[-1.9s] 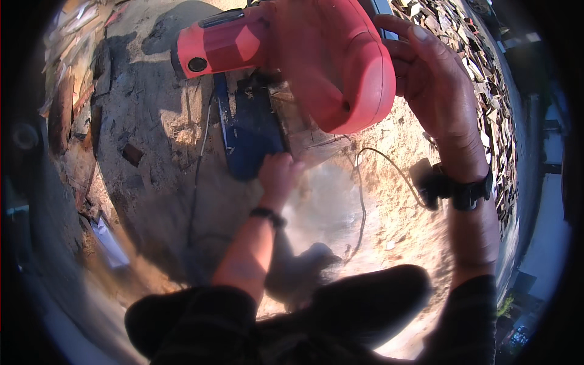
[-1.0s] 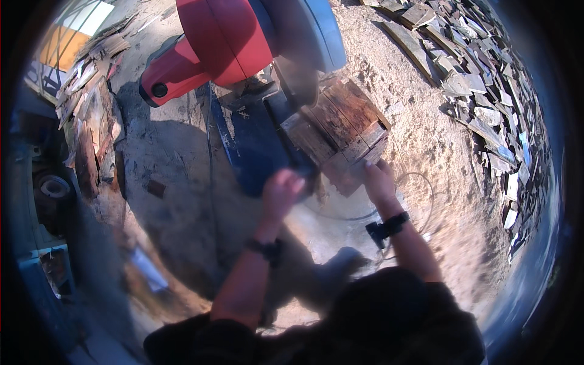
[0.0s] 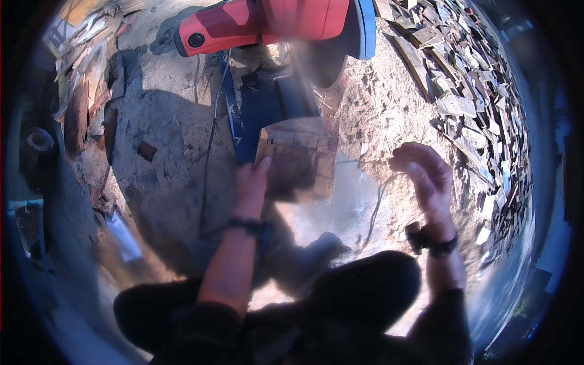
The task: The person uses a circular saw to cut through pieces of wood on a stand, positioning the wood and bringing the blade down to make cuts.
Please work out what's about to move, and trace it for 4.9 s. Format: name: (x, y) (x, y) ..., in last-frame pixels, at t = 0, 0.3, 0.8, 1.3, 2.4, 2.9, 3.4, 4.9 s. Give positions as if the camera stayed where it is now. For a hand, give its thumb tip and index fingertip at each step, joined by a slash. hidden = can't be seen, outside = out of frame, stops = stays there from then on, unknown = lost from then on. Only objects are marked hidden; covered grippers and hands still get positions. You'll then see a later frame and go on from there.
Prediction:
red chop saw: (287, 23) (287, 23) (273, 11) (277, 40) (289, 72) (277, 37) (284, 52) (288, 48)
short brown wooden plank: (297, 160) (311, 142) (313, 142) (316, 142) (301, 145) (310, 137) (323, 139) (306, 155)
left hand: (269, 159)/(264, 168) (279, 152)/(280, 163) (294, 153)/(297, 162) (296, 151)/(296, 161) (291, 148)/(292, 162) (307, 159)/(308, 157) (321, 150)/(319, 149) (303, 171)/(304, 165)
right hand: (409, 164)/(405, 146) (442, 129)/(428, 83) outside (304, 11)/(301, 16) (311, 102)/(315, 86) (306, 2)/(305, 9) (308, 39)/(309, 39) (359, 192)/(362, 180)

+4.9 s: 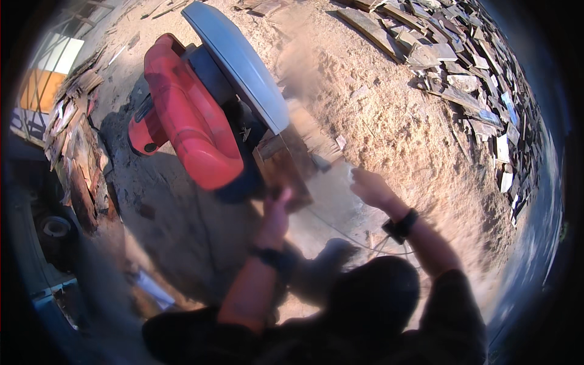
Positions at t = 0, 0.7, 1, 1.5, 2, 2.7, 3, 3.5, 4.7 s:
short brown wooden plank: (283, 172) (299, 147) (333, 176) (405, 200) outside hidden hidden hidden hidden
pale wood offcut: (315, 137) outside outside hidden hidden hidden hidden hidden hidden
left hand: (284, 188)/(285, 181) (304, 179)/(309, 173) (336, 205)/(332, 190) (353, 245)/(348, 220) (235, 238)/(229, 213) (180, 244)/(177, 241) (176, 249)/(177, 249) (134, 238)/(139, 240) (112, 247)/(116, 247)
right hand: (350, 189)/(351, 174) (316, 159)/(312, 153) (348, 190)/(336, 173) (417, 235)/(411, 224) (518, 42)/(487, 11) (435, 171)/(430, 166) (401, 201)/(399, 198) (422, 181)/(422, 179) (466, 208)/(462, 195)

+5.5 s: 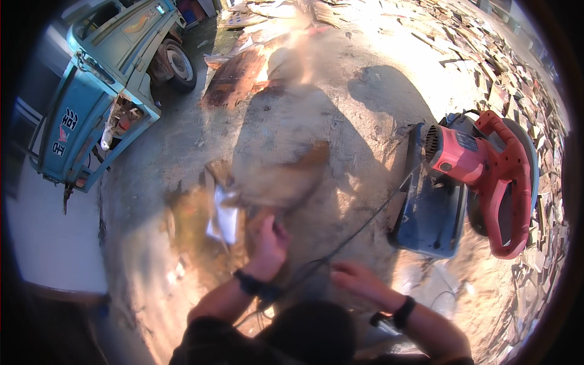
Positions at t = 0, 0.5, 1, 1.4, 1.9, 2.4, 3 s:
large ragged plywood board: (278, 182) (283, 188) (317, 170) (354, 216) (371, 248) (393, 221) (384, 224)
left hand: (268, 216)/(271, 222) (278, 223)/(289, 228) (244, 202)/(238, 175) (313, 198)/(314, 186) (354, 214)/(348, 224) (360, 194)/(346, 201) (343, 189)/(341, 199)
right hand: (333, 273)/(334, 273) (287, 217)/(283, 222) (341, 222)/(341, 204) (389, 265)/(382, 243) (426, 275)/(430, 255) (412, 315)/(410, 305) (355, 323)/(347, 311)

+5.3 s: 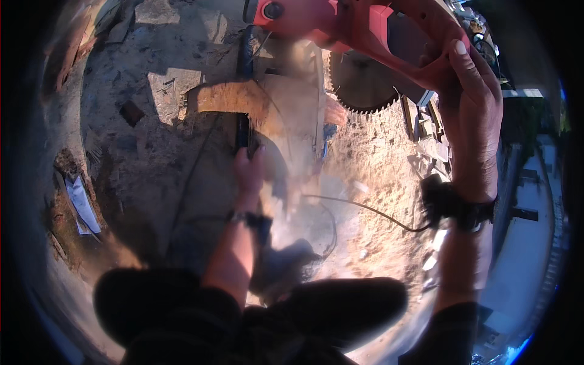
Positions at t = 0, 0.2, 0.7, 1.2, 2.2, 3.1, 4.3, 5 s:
red chop saw: (365, 32) (370, 10) (368, 30) (366, 27) (341, 70) (318, 94) (363, 41) (360, 44)
large ragged plywood board: (287, 128) (296, 116) (308, 114) (303, 122) (296, 123) (290, 147) (305, 123) (323, 133)
left hand: (262, 146)/(255, 151) (278, 136)/(271, 143) (288, 137)/(281, 142) (285, 139)/(273, 144) (290, 132)/(280, 137) (290, 137)/(286, 136) (241, 116)/(232, 86) (277, 108)/(267, 82)
right hand: (452, 52)/(434, 38) outside (439, 1)/(405, 4) outside (375, 81)/(366, 68) (327, 140)/(339, 111) (407, 4)/(393, 12) (403, 21)/(390, 25)

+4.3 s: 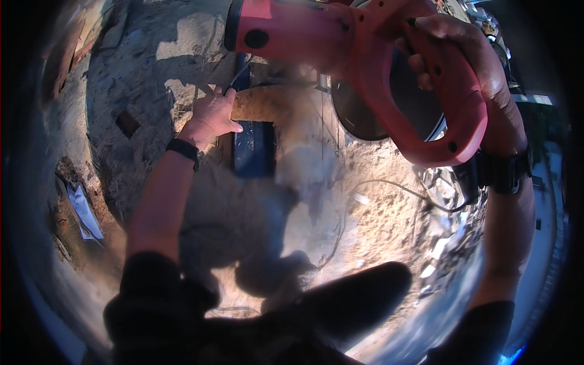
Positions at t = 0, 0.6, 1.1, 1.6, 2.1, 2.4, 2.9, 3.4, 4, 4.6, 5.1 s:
red chop saw: (370, 59) (362, 63) (347, 66) (332, 86) (316, 106) (320, 106) (369, 78) stops
large ragged plywood board: (306, 137) (324, 147) (328, 154) (325, 171) (292, 200) (287, 200) (295, 123) (317, 152) (307, 155) (299, 163) (311, 174)
curved orange-brown wood strip: hidden hidden hidden hidden hidden hidden hidden hidden (262, 171) (249, 172) (120, 135)
left hand: (239, 129)/(230, 97) (277, 119)/(267, 91) (278, 123)/(266, 98) (281, 125)/(270, 97) (284, 124)/(282, 94) (288, 126)/(283, 97) (274, 134)/(259, 109) (272, 164)/(249, 142) (261, 204)/(245, 189) (222, 188)/(222, 190) (98, 127)/(96, 122)
right hand: (426, 22)/(407, 29) (419, 44)/(402, 45) (411, 67)/(399, 59) (392, 112)/(381, 98) (342, 176)/(355, 132) (337, 170)/(351, 125) (444, 173)/(440, 157) (352, 180)/(356, 180) (340, 201)/(353, 197) (339, 201)/(349, 194) (355, 209)/(368, 200)

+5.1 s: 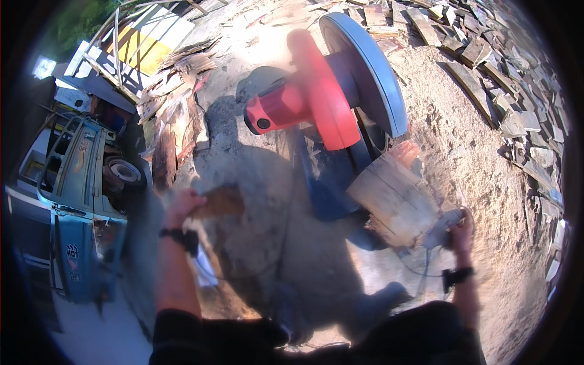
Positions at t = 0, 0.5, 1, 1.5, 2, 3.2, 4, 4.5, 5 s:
large ragged plywood board: (397, 201) (388, 206) (412, 218) (430, 225) (430, 230) (348, 192) (372, 188) (369, 193) (377, 192)
left hand: (202, 196)/(201, 194) (295, 213)/(295, 204) (390, 214)/(401, 177) (411, 231)/(430, 197) (412, 222)/(411, 210) (319, 199)/(311, 209) (350, 194)/(342, 206) (340, 217)/(331, 218) (338, 211)/(340, 217)
right hand: (449, 221)/(461, 206) (447, 219)/(460, 209) (460, 225)/(477, 211) (468, 237)/(486, 217) (472, 234)/(490, 215) (477, 242)/(481, 222) (436, 253)/(430, 217) (425, 179)/(430, 125) (340, 53)/(345, 61)

